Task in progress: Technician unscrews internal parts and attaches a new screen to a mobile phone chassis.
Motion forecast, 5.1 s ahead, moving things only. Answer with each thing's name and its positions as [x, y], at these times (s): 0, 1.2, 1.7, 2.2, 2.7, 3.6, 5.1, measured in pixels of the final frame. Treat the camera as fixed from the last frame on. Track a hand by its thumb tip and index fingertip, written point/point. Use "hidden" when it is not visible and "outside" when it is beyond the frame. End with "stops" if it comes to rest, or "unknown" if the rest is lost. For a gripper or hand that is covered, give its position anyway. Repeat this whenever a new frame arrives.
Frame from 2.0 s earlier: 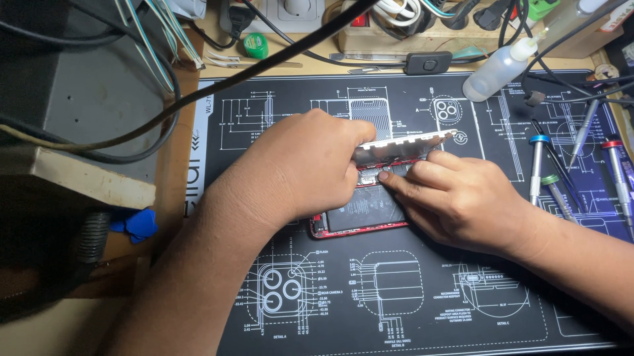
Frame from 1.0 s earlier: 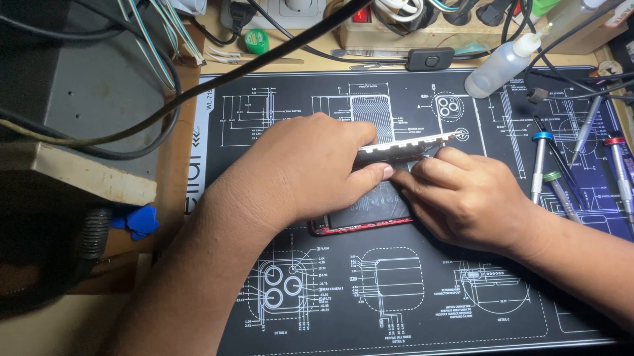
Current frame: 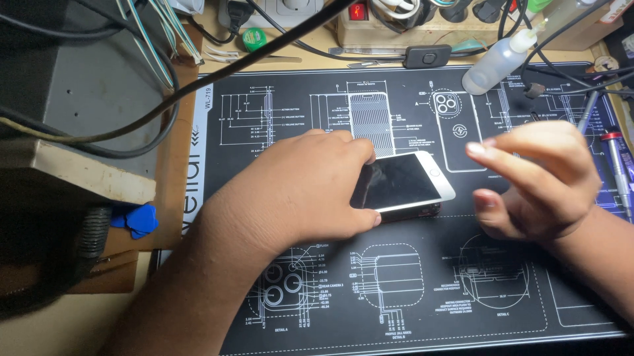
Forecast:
red phone with white-framed screen: [381, 186] [395, 177] [409, 172] [409, 173] [408, 174] [422, 164] [433, 158]
left hand: [377, 221]/[360, 178] [336, 213]/[350, 146] [358, 172]/[374, 150] [350, 174]/[374, 163] [363, 168]/[362, 169] [354, 145]/[373, 127] [425, 180]/[442, 125]
right hand: [486, 196]/[476, 151] [420, 220]/[422, 148] [432, 217]/[418, 135] [428, 215]/[419, 135] [425, 213]/[421, 135] [513, 160]/[454, 140] [501, 157]/[464, 137]

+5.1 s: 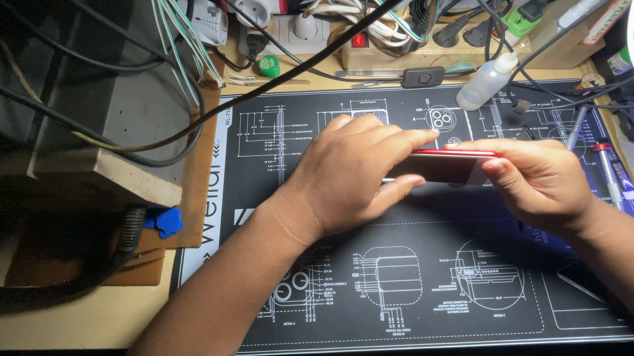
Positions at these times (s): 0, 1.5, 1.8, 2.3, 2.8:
red phone with white-framed screen: [426, 166] [408, 188] stops
left hand: [418, 184]/[430, 136] [367, 189]/[379, 170] [367, 190]/[379, 179] [371, 191]/[374, 187] [403, 201]/[406, 193]
right hand: [487, 164]/[456, 148] [473, 188]/[457, 172] [459, 193]/[456, 178] [450, 193]/[443, 180] [451, 195]/[445, 182]

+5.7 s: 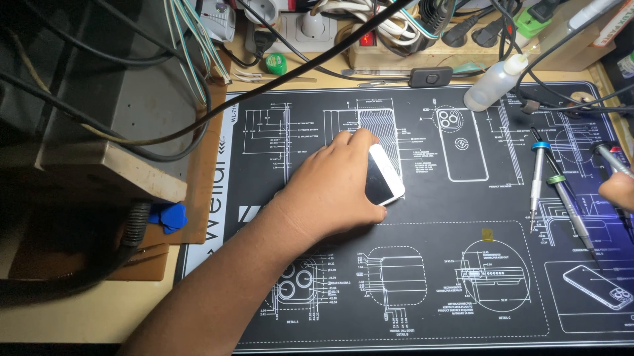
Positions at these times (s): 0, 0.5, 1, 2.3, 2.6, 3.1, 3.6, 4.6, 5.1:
silver screwdriver with black cap: hidden [553, 180] [547, 139] [465, 96] [464, 94] [474, 95] [476, 95] [425, 107] [430, 147]
left hand: [381, 214]/[375, 151] [379, 214]/[382, 148] [379, 212]/[384, 147] [392, 215]/[383, 150] [391, 214]/[383, 150] [391, 212]/[381, 152] [392, 213]/[381, 153] [385, 211]/[378, 152] [379, 212]/[388, 151]

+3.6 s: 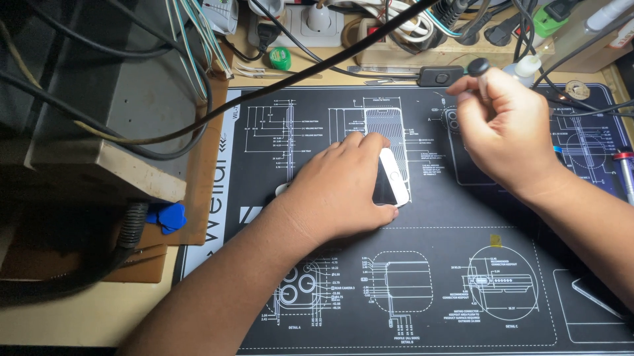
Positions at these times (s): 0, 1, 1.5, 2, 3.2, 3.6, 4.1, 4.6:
red phone with white-framed screen: [362, 185] [360, 183] [366, 176] [374, 179] [370, 177] [370, 175] [372, 176] [372, 180]
silver screwdriver with black cap: [485, 94] [431, 105] [436, 148] [449, 165] [454, 168] [443, 157] [444, 156] [453, 158]
left hand: [395, 214]/[385, 152] [389, 212]/[382, 151] [383, 213]/[394, 150] [389, 216]/[413, 153] [386, 211]/[407, 146] [385, 212]/[406, 146] [390, 212]/[418, 141] [391, 207]/[418, 149]
right hand: [467, 94]/[465, 106] [420, 109]/[437, 113] [421, 156]/[425, 174] [428, 170]/[433, 187] [424, 169]/[433, 186] [421, 166]/[419, 170] [423, 168]/[423, 176] [446, 145]/[424, 164]

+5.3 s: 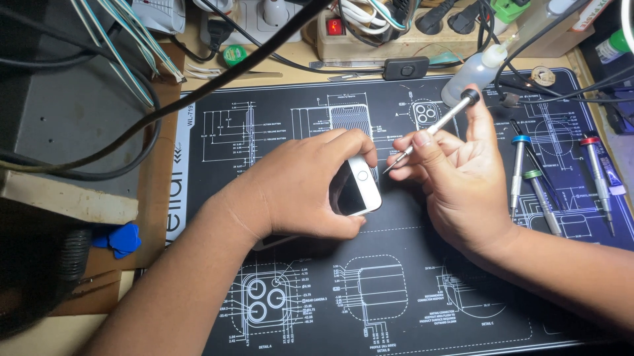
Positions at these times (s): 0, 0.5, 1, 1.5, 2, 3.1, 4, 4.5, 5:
red phone with white-framed screen: [332, 198] [334, 198] [334, 199] [334, 199] [333, 199] [334, 198] [343, 199] [346, 204] [347, 204]
silver screwdriver with black cap: [431, 132] [430, 132] [427, 133] [426, 133] [428, 135] [439, 134] [470, 135] [489, 141] [494, 143]
left hand: [355, 222]/[368, 171] [358, 224]/[369, 169] [358, 224]/[369, 167] [356, 224]/[368, 167] [357, 224]/[368, 167] [358, 228]/[371, 169] [361, 234]/[378, 169] [361, 241]/[383, 175] [363, 242]/[385, 176]
right hand: [421, 136]/[460, 89] [413, 135]/[469, 89] [409, 137]/[464, 92] [408, 137]/[461, 93] [409, 137]/[466, 96] [418, 137]/[482, 93] [430, 148]/[529, 92] [442, 160]/[558, 98] [437, 166]/[569, 100]

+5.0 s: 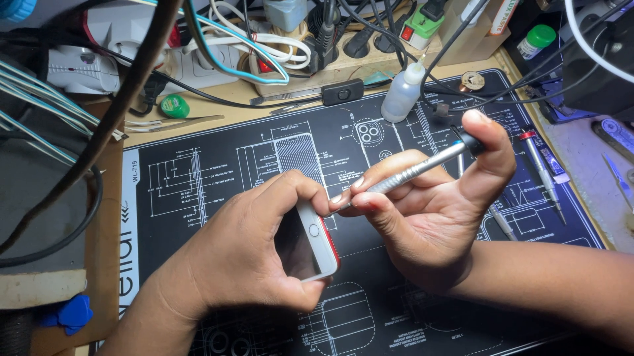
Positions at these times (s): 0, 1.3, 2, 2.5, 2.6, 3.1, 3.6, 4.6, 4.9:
red phone with white-framed screen: [290, 248] [289, 238] [289, 236] [290, 235] [290, 235] [290, 236] [293, 235] [302, 230] [305, 222]
silver screwdriver with black cap: [408, 174] [362, 152] [360, 150] [362, 149] [362, 150] [360, 151] [366, 146] [516, 160] [512, 154]
left hand: [313, 284]/[323, 214] [318, 256]/[309, 197] [319, 255]/[308, 194] [319, 253]/[307, 194] [320, 253]/[307, 194] [319, 255]/[308, 196] [324, 260]/[311, 180] [335, 268]/[332, 176] [347, 260]/[339, 165]
right hand: [364, 201]/[463, 128] [357, 151]/[390, 104] [359, 147]/[388, 105] [354, 149]/[389, 108] [358, 148]/[387, 108] [351, 150]/[384, 108] [354, 151]/[376, 113] [515, 168]/[525, 179] [512, 167]/[518, 174]

